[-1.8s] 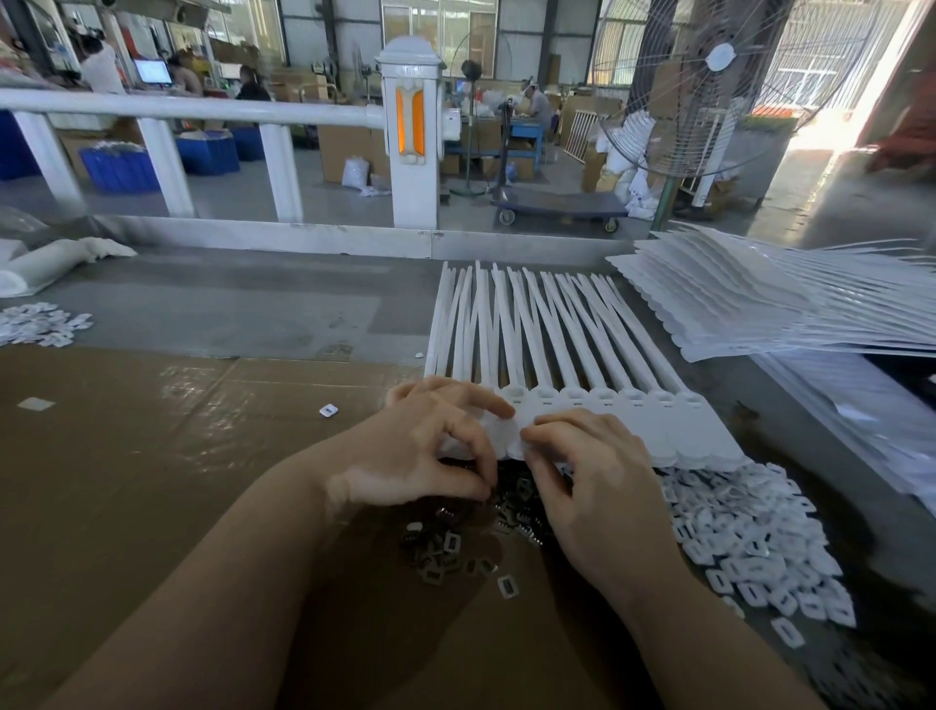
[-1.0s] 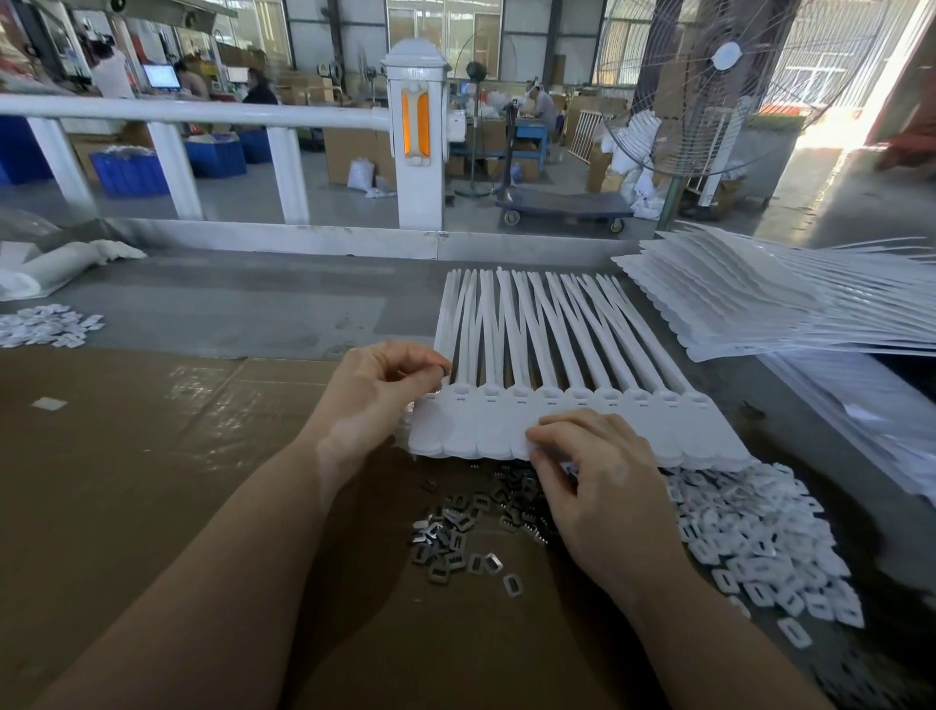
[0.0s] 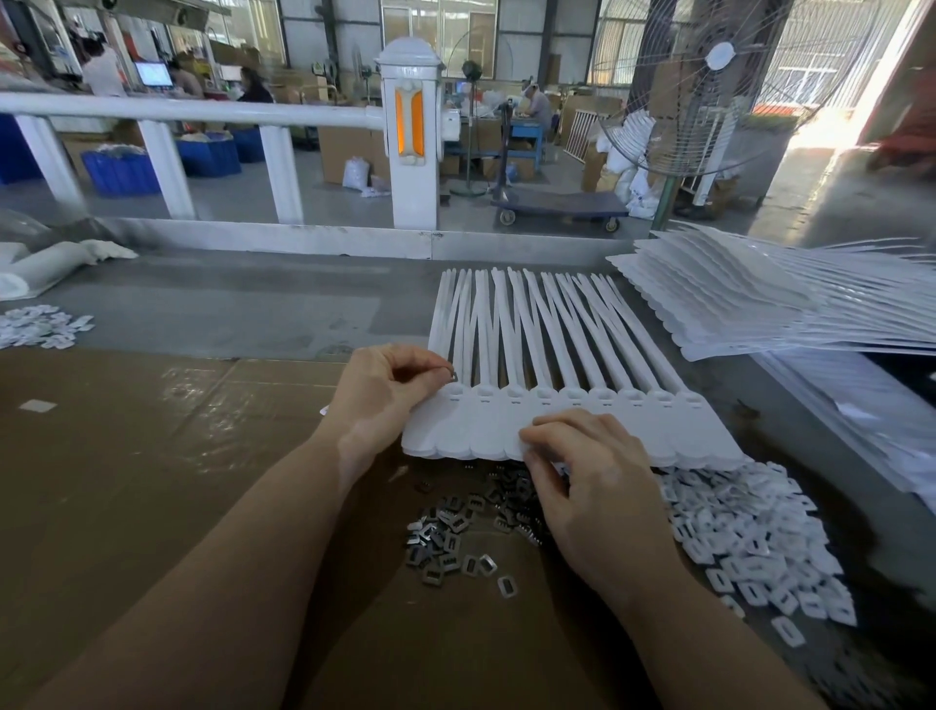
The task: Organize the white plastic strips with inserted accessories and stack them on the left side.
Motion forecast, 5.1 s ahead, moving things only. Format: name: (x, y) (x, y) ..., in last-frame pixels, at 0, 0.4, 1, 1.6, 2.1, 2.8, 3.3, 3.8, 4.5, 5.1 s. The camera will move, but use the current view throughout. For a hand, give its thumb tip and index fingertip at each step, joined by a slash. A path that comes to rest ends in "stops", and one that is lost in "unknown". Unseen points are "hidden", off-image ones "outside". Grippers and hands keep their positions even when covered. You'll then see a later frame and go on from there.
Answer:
small metal clip: hidden hidden hidden hidden hidden hidden (522, 469) (491, 391) (483, 381) (481, 385)
left hand: (447, 373)/(454, 371) (458, 378)/(461, 381) (451, 374)/(457, 376) (495, 430)/(500, 436) (522, 515)/(532, 507) (523, 494)/(537, 492) (526, 473)/(530, 477) (487, 389)/(498, 395) (479, 384)/(491, 371) (481, 374)/(488, 374)

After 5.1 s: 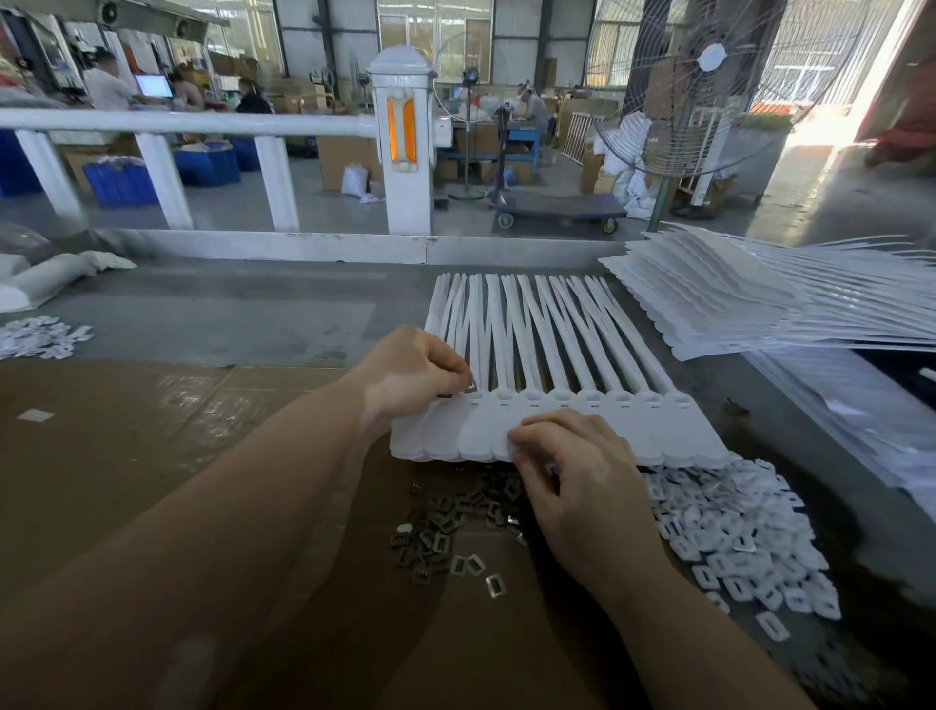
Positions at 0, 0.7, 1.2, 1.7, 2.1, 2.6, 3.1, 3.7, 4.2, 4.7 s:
small metal clip: hidden hidden hidden hidden hidden (520, 467) (496, 385) (503, 397) stops
left hand: (470, 378)/(477, 377) (479, 387)/(479, 383) (518, 449)/(527, 456) (541, 514)/(536, 502) (543, 505)/(548, 493) (523, 473)/(525, 474) (503, 370)/(505, 378) (511, 391)/(510, 390) (506, 377)/(512, 375) (552, 493)/(571, 482)
right hand: (514, 448)/(510, 442) (514, 449)/(510, 443) (568, 448)/(531, 426) (556, 446)/(526, 436) (553, 448)/(528, 439) (554, 445)/(528, 437) (543, 448)/(523, 443) (543, 448)/(523, 443) (566, 435)/(536, 424) (595, 425)/(561, 412)

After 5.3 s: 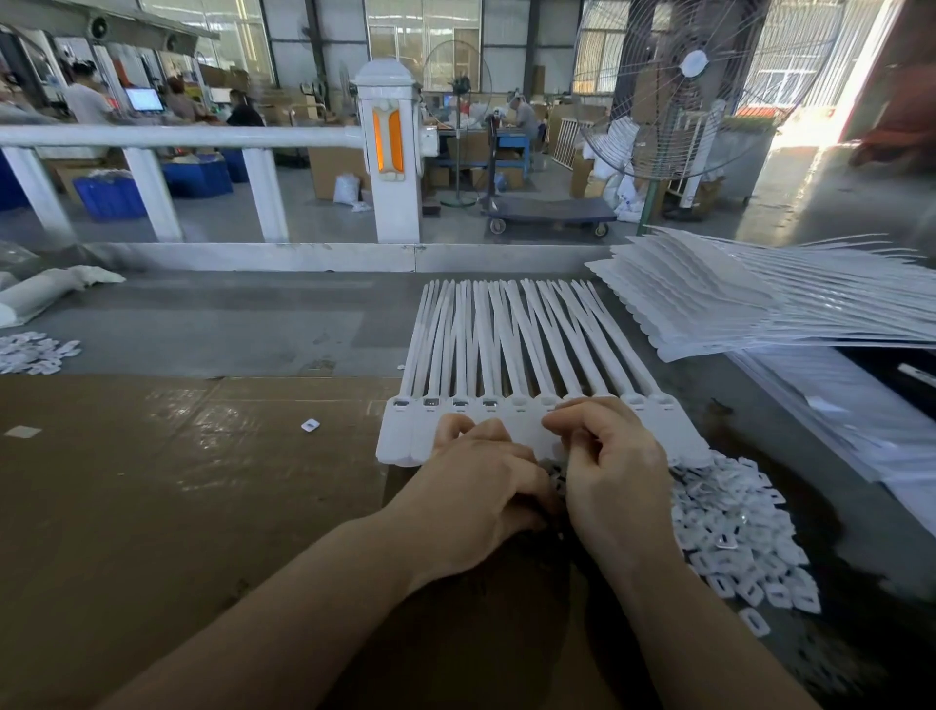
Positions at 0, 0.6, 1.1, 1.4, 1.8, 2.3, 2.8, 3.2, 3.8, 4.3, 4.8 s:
small metal clip: hidden (548, 485) (518, 428) (520, 427) (526, 433) (531, 429) (507, 401) (505, 395) (500, 394) (516, 388) (518, 397)
left hand: (555, 508)/(570, 504) (545, 484)/(562, 483) (514, 419)/(532, 415) (517, 421)/(532, 412) (521, 436)/(531, 425) (526, 424)/(534, 420) (504, 392)/(508, 394) (503, 403)/(504, 393) (499, 402)/(501, 390) (513, 387)/(519, 381) (518, 386)/(514, 387)
right hand: (578, 431)/(544, 423) (579, 429)/(547, 419) (579, 429)/(546, 419) (570, 428)/(542, 419) (531, 428)/(521, 428) (538, 420)/(528, 426) (536, 422)/(527, 424) (534, 424)/(527, 428) stops

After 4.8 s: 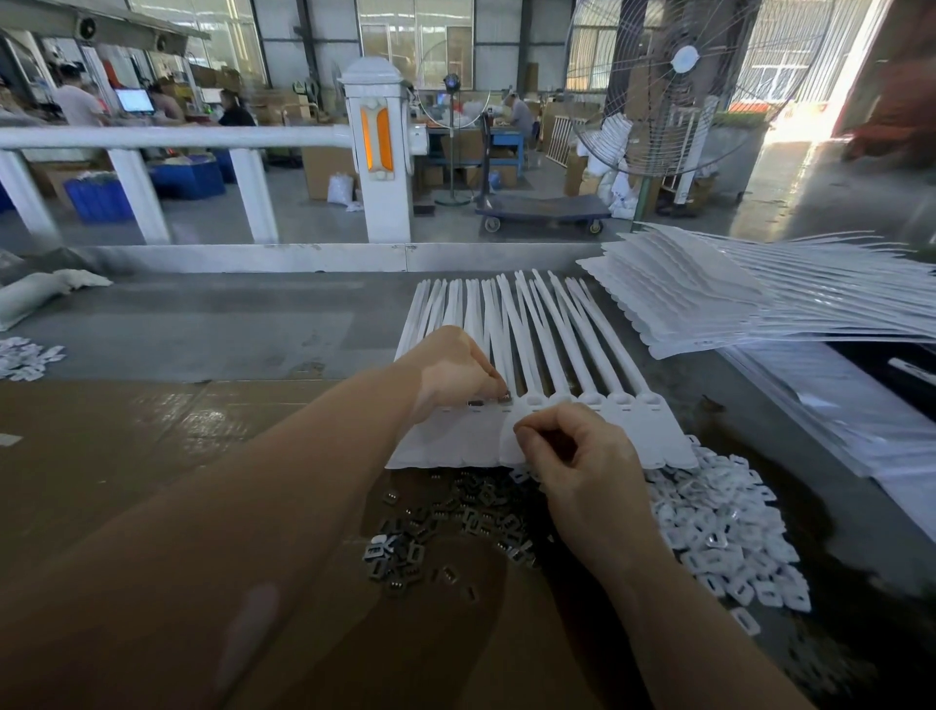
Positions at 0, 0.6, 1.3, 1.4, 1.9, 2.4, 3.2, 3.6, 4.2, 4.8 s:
small metal clip: hidden hidden hidden hidden hidden hidden hidden hidden (514, 435) (536, 388)
left hand: (507, 386)/(502, 386) (505, 395)/(502, 391) (491, 390)/(509, 395) (492, 388)/(510, 400) (502, 389)/(508, 392) (538, 531)/(558, 523) (549, 525)/(568, 524) (547, 528)/(568, 515) (510, 438)/(527, 433) (536, 382)/(539, 382)
right hand: (518, 428)/(511, 432) (519, 429)/(512, 433) (524, 426)/(518, 430) (524, 426)/(518, 430) (531, 417)/(524, 418) (539, 411)/(531, 417) stops

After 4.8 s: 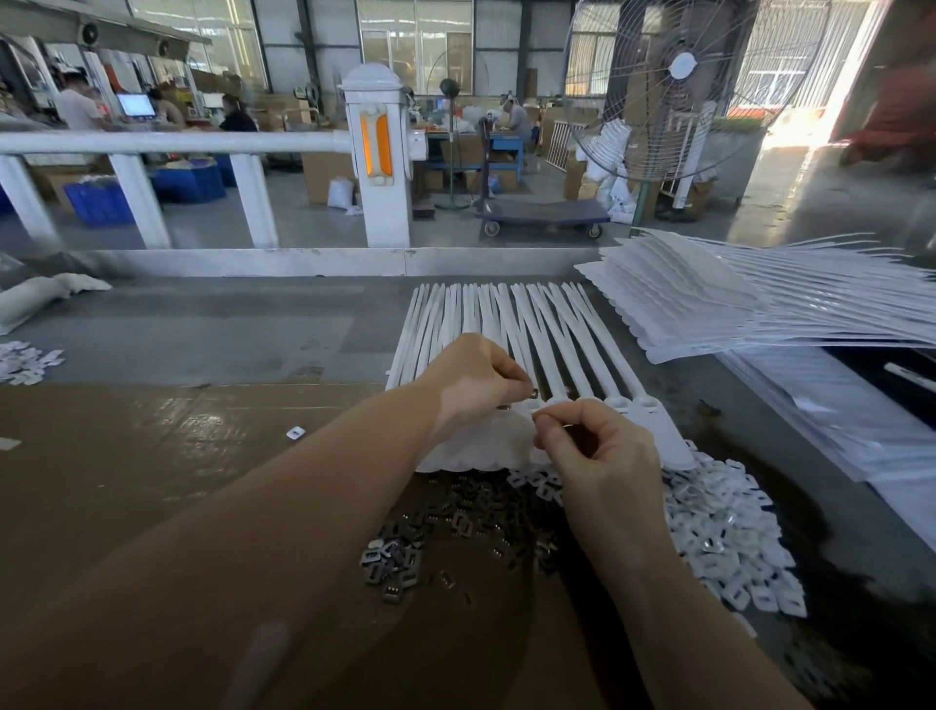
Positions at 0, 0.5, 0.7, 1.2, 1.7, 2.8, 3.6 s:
left hand: (533, 387)/(536, 387) (531, 400)/(526, 397) (534, 402)/(514, 391) (525, 391)/(512, 383) (521, 394)/(524, 386) (445, 373)/(463, 373) (402, 390)/(405, 389)
right hand: (539, 415)/(530, 423) (544, 429)/(539, 435) (539, 431)/(536, 435) (537, 433)/(533, 435) (537, 432)/(533, 434) (540, 434)/(534, 435) (541, 437)/(534, 442)

